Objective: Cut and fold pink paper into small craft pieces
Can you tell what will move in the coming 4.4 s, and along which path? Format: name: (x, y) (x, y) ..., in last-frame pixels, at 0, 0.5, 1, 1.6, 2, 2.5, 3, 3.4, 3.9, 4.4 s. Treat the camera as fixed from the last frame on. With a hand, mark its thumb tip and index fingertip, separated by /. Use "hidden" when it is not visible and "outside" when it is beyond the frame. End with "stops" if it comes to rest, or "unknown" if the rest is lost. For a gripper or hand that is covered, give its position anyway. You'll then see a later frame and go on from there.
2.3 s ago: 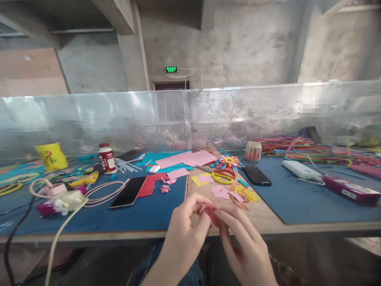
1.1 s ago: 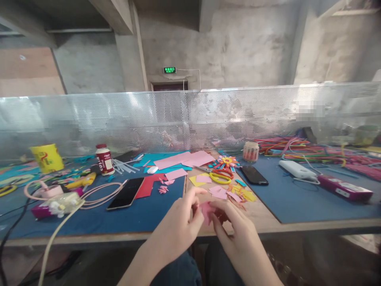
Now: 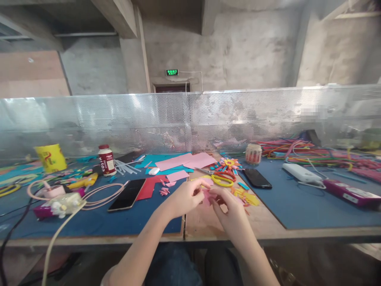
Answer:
small pink paper square: (207, 195) (207, 186) (208, 188) (209, 190) (209, 189) (210, 189) (212, 194) (213, 194) (214, 194) (213, 191)
left hand: (203, 193)/(212, 188) (202, 187)/(207, 184) (207, 188)/(212, 183) (207, 190)/(213, 186) (209, 188)/(214, 184) (209, 189)/(212, 186) (208, 193)/(214, 189) (208, 194)/(215, 189) (211, 195)/(217, 191) (213, 192)/(215, 189)
right hand: (213, 199)/(208, 191) (213, 190)/(215, 190) (214, 194)/(208, 188) (215, 194)/(210, 190) (215, 194)/(213, 184) (217, 192)/(216, 191) (220, 193)/(220, 198) (221, 195)/(221, 198) (221, 192)/(220, 196) (220, 193)/(218, 195)

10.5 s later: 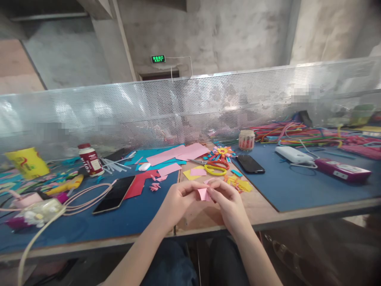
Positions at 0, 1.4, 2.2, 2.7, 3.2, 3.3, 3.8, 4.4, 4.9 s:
left hand: (200, 193)/(209, 185) (204, 190)/(207, 180) (202, 186)/(207, 178) (202, 186)/(205, 180) (203, 189)/(206, 181) (205, 191)/(207, 183) (203, 188)/(203, 182) (200, 191)/(203, 187) (200, 191)/(202, 186)
right hand: (209, 190)/(210, 194) (208, 188)/(207, 187) (207, 187)/(205, 186) (207, 188)/(205, 186) (209, 193)/(208, 187) (209, 196)/(212, 188) (205, 197)/(210, 190) (208, 200)/(210, 189) (209, 197)/(208, 193)

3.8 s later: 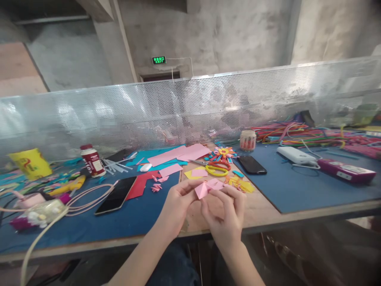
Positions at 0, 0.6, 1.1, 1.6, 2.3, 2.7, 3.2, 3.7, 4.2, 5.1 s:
left hand: (204, 189)/(205, 183) (202, 192)/(204, 188) (202, 192)/(204, 187) (204, 192)/(205, 186) (207, 198)/(210, 186) (207, 193)/(209, 182) (204, 187)/(208, 178) (205, 192)/(208, 180) stops

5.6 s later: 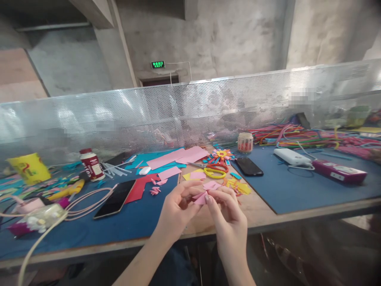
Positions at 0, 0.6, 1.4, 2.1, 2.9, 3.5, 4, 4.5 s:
small pink paper square: (202, 199) (203, 201) (205, 195) (204, 199) (202, 195) (202, 206) (202, 208) (203, 216)
left hand: (205, 199)/(203, 184) (200, 201)/(203, 193) (202, 194)/(207, 195) (200, 191)/(201, 203) (200, 195)/(201, 190) (203, 202)/(200, 200) (204, 205)/(201, 202) (197, 210)/(200, 199)
right hand: (209, 200)/(209, 195) (206, 207)/(212, 198) (206, 203)/(210, 190) (212, 203)/(213, 192) (209, 209)/(211, 194) (213, 211)/(211, 204) (211, 216)/(210, 207) (217, 224)/(213, 207)

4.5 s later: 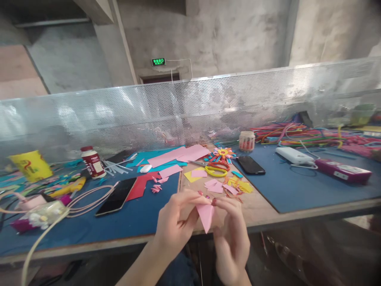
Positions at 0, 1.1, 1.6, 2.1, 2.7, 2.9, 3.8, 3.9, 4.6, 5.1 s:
small pink paper square: (205, 214) (207, 207) (211, 202) (210, 204) (216, 212) (216, 215) (216, 217) (216, 217) (214, 214) (210, 209)
left hand: (199, 208)/(202, 197) (204, 216)/(209, 196) (203, 205)/(207, 200) (200, 199)/(203, 198) (209, 207)/(207, 205) (209, 207)/(207, 207) (208, 207)/(208, 210) (209, 206)/(208, 210) (207, 204)/(208, 206) (204, 199)/(205, 202)
right hand: (220, 222)/(215, 205) (216, 210)/(216, 209) (214, 209)/(218, 203) (208, 218)/(217, 199) (218, 209)/(216, 212) (216, 212)/(215, 214) (216, 214)/(213, 215) (217, 213)/(214, 211) (220, 214)/(217, 210) (218, 221)/(214, 206)

